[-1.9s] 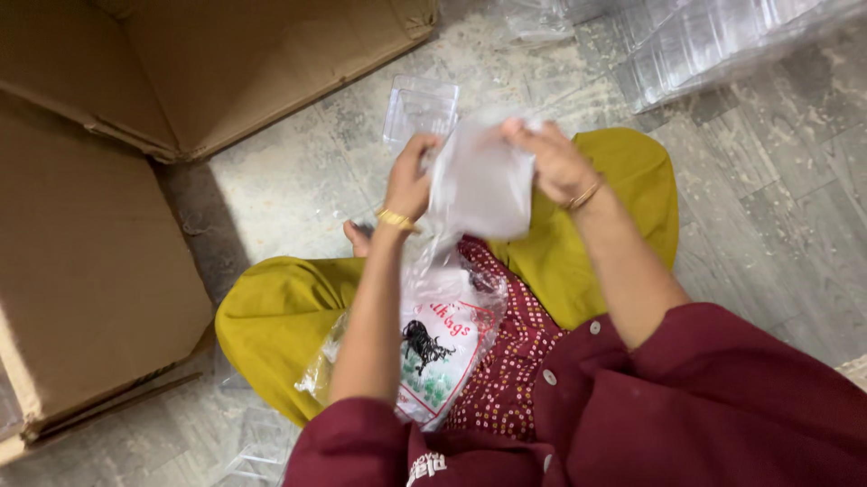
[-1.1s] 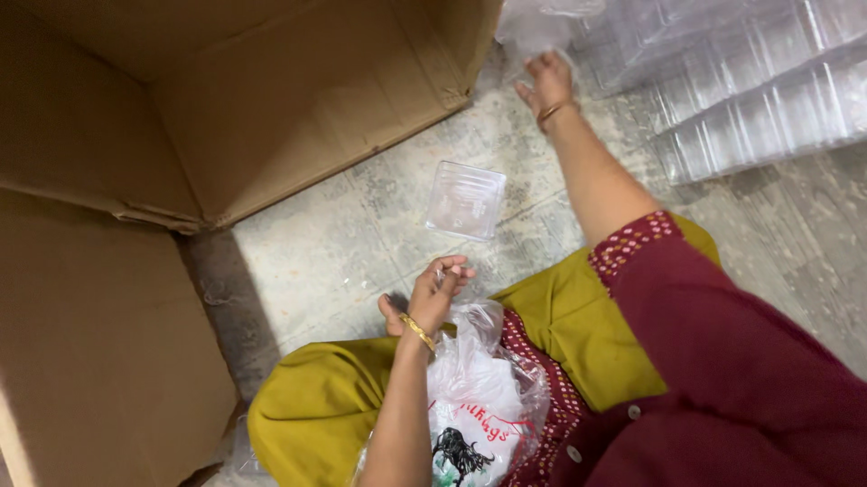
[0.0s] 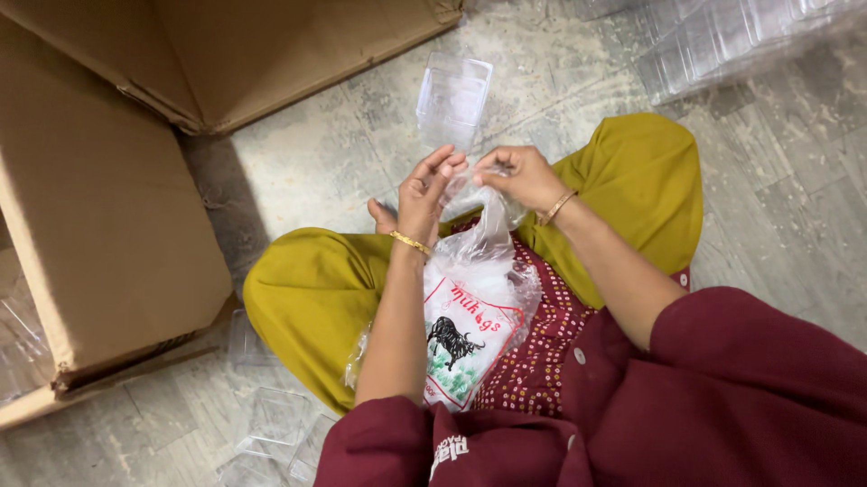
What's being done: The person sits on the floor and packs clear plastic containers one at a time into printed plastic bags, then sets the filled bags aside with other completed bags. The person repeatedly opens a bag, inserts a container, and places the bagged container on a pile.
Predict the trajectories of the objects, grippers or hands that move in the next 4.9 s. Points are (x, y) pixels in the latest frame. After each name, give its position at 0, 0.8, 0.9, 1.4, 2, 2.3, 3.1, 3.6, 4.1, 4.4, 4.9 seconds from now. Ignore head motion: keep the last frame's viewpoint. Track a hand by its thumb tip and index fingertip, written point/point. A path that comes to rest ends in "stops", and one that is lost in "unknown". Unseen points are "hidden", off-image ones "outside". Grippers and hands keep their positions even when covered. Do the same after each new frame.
printed packet of plastic bags: (467, 329) (467, 329) (467, 329) (467, 329) (467, 329) (467, 329) (475, 318) (469, 323) (468, 325) (484, 332) (506, 330)
thin translucent plastic bag: (480, 216) (478, 138) (477, 124) (473, 122) (507, 139) (494, 172) hidden hidden hidden hidden hidden
clear plastic container: (454, 97) (454, 97) (454, 97) (454, 97) (492, 126) (500, 163) hidden hidden hidden hidden hidden
thin translucent plastic bag: hidden hidden hidden hidden hidden hidden hidden hidden hidden (517, 254) (589, 81)
left hand: (440, 166)/(451, 150) (410, 145)/(419, 149) (412, 122)/(407, 124) (414, 95)/(417, 85) (433, 120)/(431, 113) (463, 132)/(459, 126) (445, 219)/(455, 211) (449, 219)/(461, 204) (483, 233)/(483, 212) (483, 288)/(494, 260) (471, 254)/(486, 239)
right hand: (478, 178)/(478, 173) (503, 54)/(495, 78) (428, 28)/(422, 29) (480, 37)/(474, 31) (505, 92)/(485, 92) (528, 117)/(506, 123) (496, 258)/(483, 241) (479, 281)/(474, 257) (484, 286)/(483, 274) (525, 228)/(521, 221) (656, 83)/(666, 63)

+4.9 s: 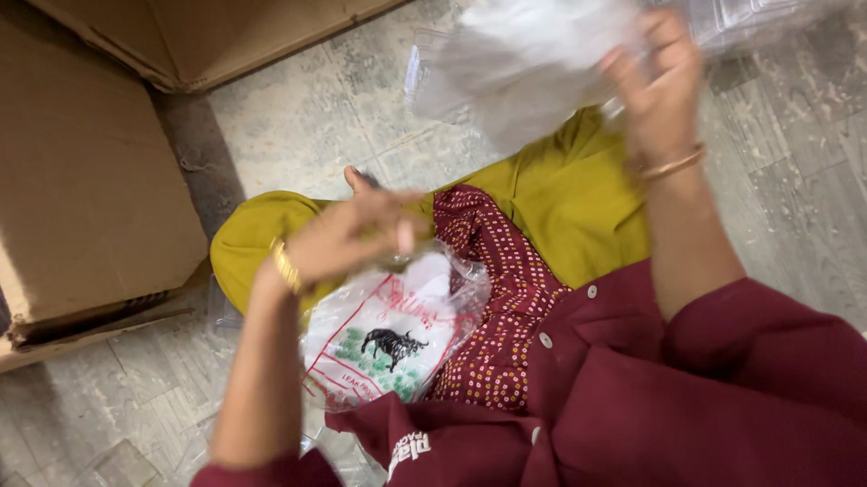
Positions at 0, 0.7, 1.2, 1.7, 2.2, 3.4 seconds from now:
clear plastic container: (440, 74) (432, 68) (445, 126) outside stops
thin translucent plastic bag: (528, 61) (433, 201) (437, 206) (435, 215) (433, 205) (460, 144)
left hand: (400, 235)/(426, 220) (413, 175)/(418, 174) (417, 177)/(426, 177) (402, 157)/(410, 139) (397, 150)/(395, 149) (410, 123)/(400, 138)
right hand: (594, 64)/(604, 44) (397, 30)/outside (449, 97)/(464, 84) (439, 162)/(443, 157) (443, 146)/(435, 140) (467, 80)/(460, 78)

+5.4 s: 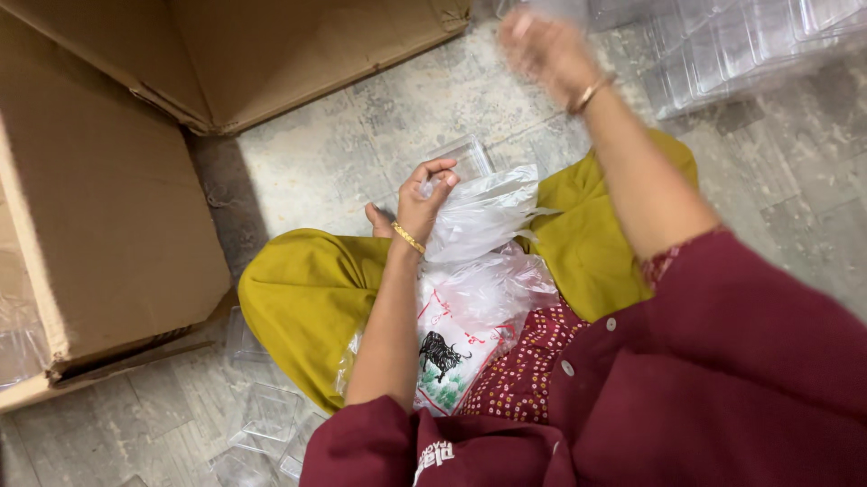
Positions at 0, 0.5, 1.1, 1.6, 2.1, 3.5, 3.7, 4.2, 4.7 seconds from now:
clear plastic container: (458, 165) (458, 165) (458, 165) (458, 165) (460, 167) outside stops
thin translucent plastic bag: (481, 216) (478, 222) (470, 210) (459, 184) (463, 180) outside stops
stack of clear plastic containers: (759, 57) (759, 57) (759, 57) (759, 57) (759, 57) (759, 57) (759, 57) (783, 46) (776, 56)
thin translucent plastic bag: hidden hidden hidden hidden hidden (320, 156) (347, 152) (685, 75) (635, 73)
left hand: (453, 178)/(451, 164) (438, 166)/(433, 158) (431, 168)/(442, 184) (415, 148)/(406, 148) (420, 136)/(424, 139) (292, 144)/(298, 134) (349, 143)/(350, 138) (726, 58)/outside (766, 12)/(791, 1)
right hand: (485, 51)/(472, 50) (479, 147)/(461, 162) (477, 148)/(471, 156) (452, 109)/(440, 105) (460, 109)/(450, 106) (576, 22)/(565, 23) (664, 91)/(656, 85) (731, 77)/(739, 55) (693, 94)/(706, 73)

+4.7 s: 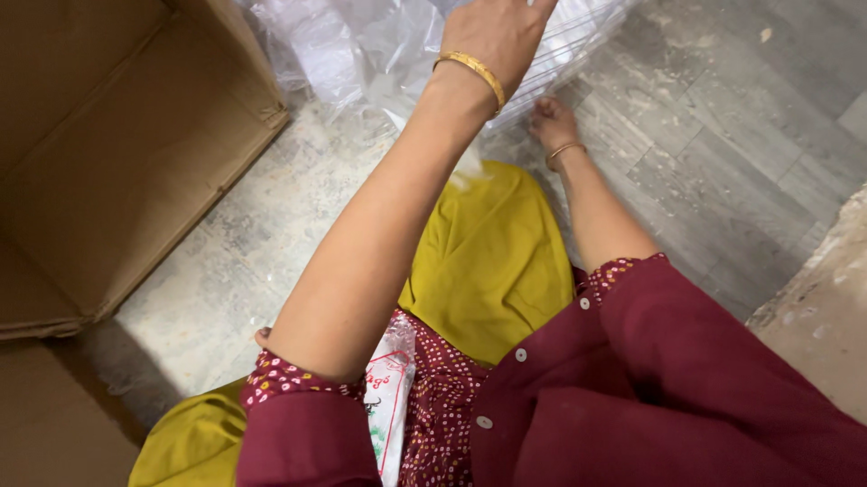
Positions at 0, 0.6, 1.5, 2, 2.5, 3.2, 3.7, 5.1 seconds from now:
clear plastic container: (318, 47) (318, 47) (318, 47) (318, 47) (318, 47) (318, 47) (318, 47) (265, 16)
thin translucent plastic bag: (322, 51) (322, 51) (322, 51) (322, 51) (322, 51) (322, 51) (322, 51) (263, 18)
stack of clear plastic containers: (562, 47) (437, 107) (268, 255) stops
thin translucent plastic bag: (440, 115) (370, 203) (348, 459) (386, 356) (385, 359) (386, 360) (386, 375) (397, 393)
left hand: (524, 21)/(541, 3) (401, 114)/(411, 100) (362, 378)/(385, 357) (361, 312)/(365, 310) (358, 314)/(362, 310) (362, 315)/(364, 306) (360, 323)/(366, 317) (344, 340)/(343, 328)
right hand: (518, 95)/(519, 73) (441, 136)/(435, 144) (403, 194)/(391, 183) (525, 256)/(492, 242) unknown

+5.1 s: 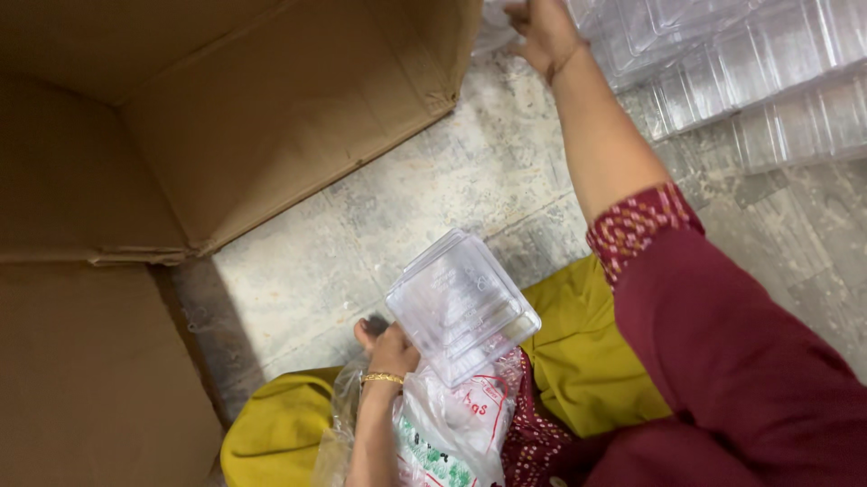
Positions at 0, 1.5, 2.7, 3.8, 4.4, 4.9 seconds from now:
thin translucent plastic bag: (454, 413) (487, 460) (461, 416) (495, 249) (531, 440) (539, 131)
clear plastic container: (463, 308) (463, 308) (463, 308) (480, 240) outside (540, 136)
left hand: (415, 341)/(414, 328) (382, 369)/(430, 342) (393, 384)/(419, 382) (400, 246)/(404, 240) (464, 283)/(448, 269) (380, 291)/(399, 270)
right hand: outside (488, 423)/(461, 351) (505, 353)/(512, 376) (520, 194)/(508, 183) (552, 421)/(503, 378) (586, 111)/(576, 107)

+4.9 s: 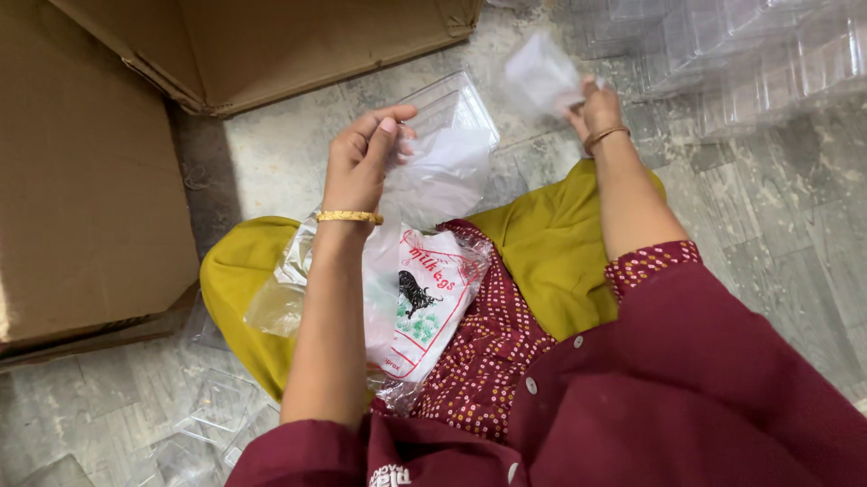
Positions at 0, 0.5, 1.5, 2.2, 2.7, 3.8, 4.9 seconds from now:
thin translucent plastic bag: (542, 76) (528, 26) stops
clear plastic container: (542, 76) (529, 20) (529, 20) (529, 20) (529, 20) hidden hidden
thin translucent plastic bag: (436, 176) (469, 204) (463, 150) (478, 143) (486, 236) (551, 7) (551, 7)
clear plastic container: (444, 115) (444, 115) (444, 115) (460, 140) (497, 249) (551, 5) (551, 5)
thin translucent plastic bag: hidden hidden hidden hidden hidden (433, 218) (446, 206)
left hand: (392, 122)/(411, 114) (432, 133)/(461, 133) (389, 112)/(377, 111) (405, 135)/(394, 123) (462, 103)/(457, 99) (419, 154)/(444, 136) (375, 162)/(383, 181)
right hand: (584, 55)/(576, 59) (488, 167)/(478, 137) (472, 62)/(462, 56) (494, 135)/(496, 115) (506, 169)/(462, 192) (464, 169)/(451, 141) (497, 175)/(491, 193)

